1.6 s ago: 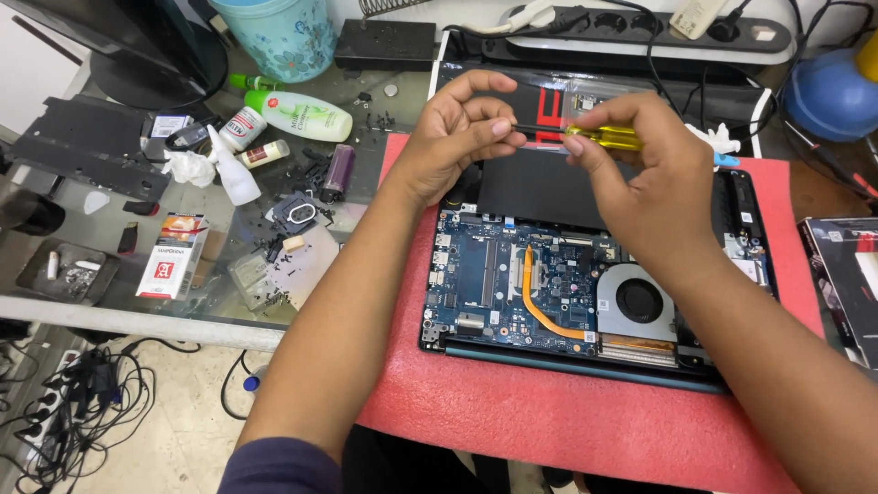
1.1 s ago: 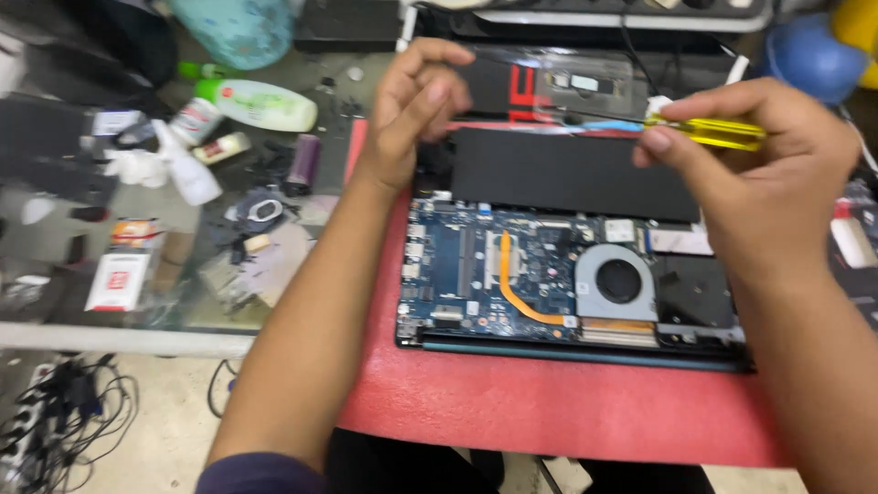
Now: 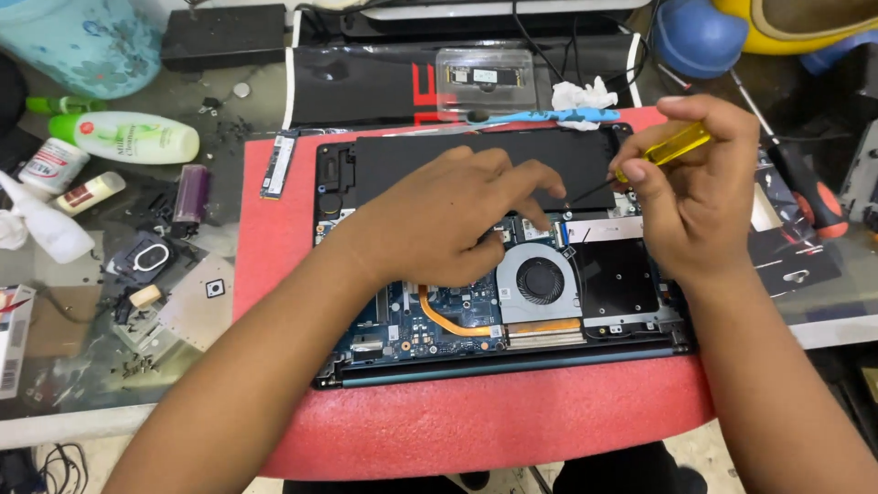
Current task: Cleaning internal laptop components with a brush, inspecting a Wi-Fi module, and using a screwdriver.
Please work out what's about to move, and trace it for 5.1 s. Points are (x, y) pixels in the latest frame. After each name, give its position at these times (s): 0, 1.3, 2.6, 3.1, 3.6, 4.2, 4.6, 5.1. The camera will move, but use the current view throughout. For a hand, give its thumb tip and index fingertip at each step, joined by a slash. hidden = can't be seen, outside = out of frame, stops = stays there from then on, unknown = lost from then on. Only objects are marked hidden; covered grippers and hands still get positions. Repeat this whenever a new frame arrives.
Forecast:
yellow-handled screwdriver: (648, 162) (603, 185) (589, 190) (578, 187) (580, 181) (582, 186) (576, 184) (587, 180)
left hand: (488, 244)/(557, 199) (478, 252)/(542, 209) (478, 254)/(533, 211) stops
right hand: (633, 158)/(669, 116) (592, 193)/(609, 140) (596, 183)/(628, 149) (591, 172)/(620, 165) (590, 187)/(616, 152) (589, 194)/(613, 161) (590, 166)/(601, 157) (572, 199)/(615, 156)

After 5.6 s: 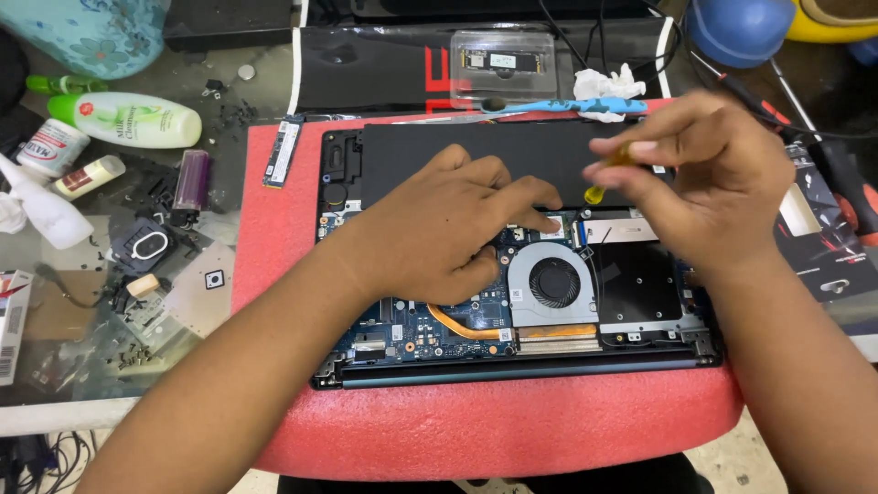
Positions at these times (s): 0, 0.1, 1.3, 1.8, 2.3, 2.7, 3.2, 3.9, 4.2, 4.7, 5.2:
right hand: (593, 174)/(658, 167) (608, 182)/(655, 147) (603, 195)/(660, 154) (607, 171)/(637, 160) (595, 183)/(637, 157) (604, 177)/(639, 158) (596, 174)/(631, 150) (633, 171)/(653, 147) (619, 179)/(642, 152) (614, 170)/(640, 143) (614, 174)/(644, 153)

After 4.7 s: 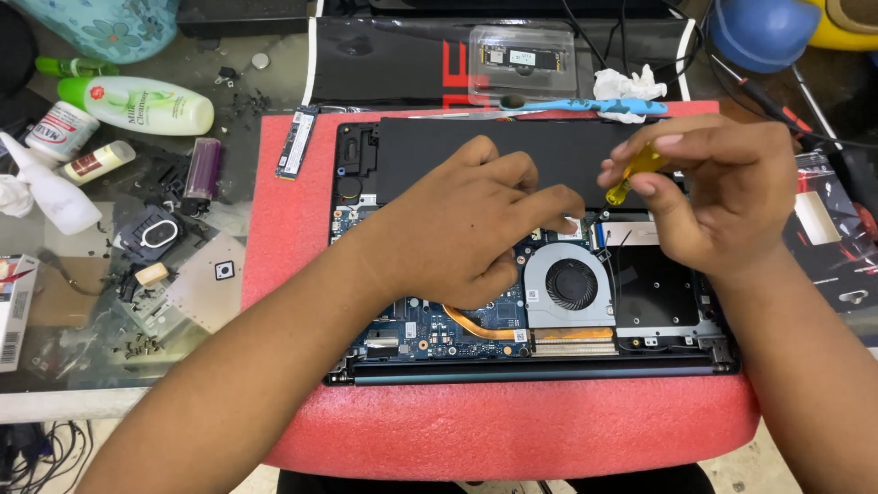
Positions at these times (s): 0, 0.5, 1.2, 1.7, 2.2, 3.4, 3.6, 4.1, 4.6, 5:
yellow-handled screwdriver: (628, 180) (625, 178) (617, 180) (627, 175) (626, 182) (687, 137) (685, 136) (679, 135) (679, 131) (714, 122)
right hand: (639, 171)/(668, 144) (639, 176)/(673, 154) (630, 187)/(660, 151) (646, 181)/(683, 144) (632, 197)/(680, 159) (692, 134)/(729, 108) (688, 134)/(736, 106) (677, 129)/(720, 96) (674, 127)/(721, 94) (705, 123)/(720, 87)

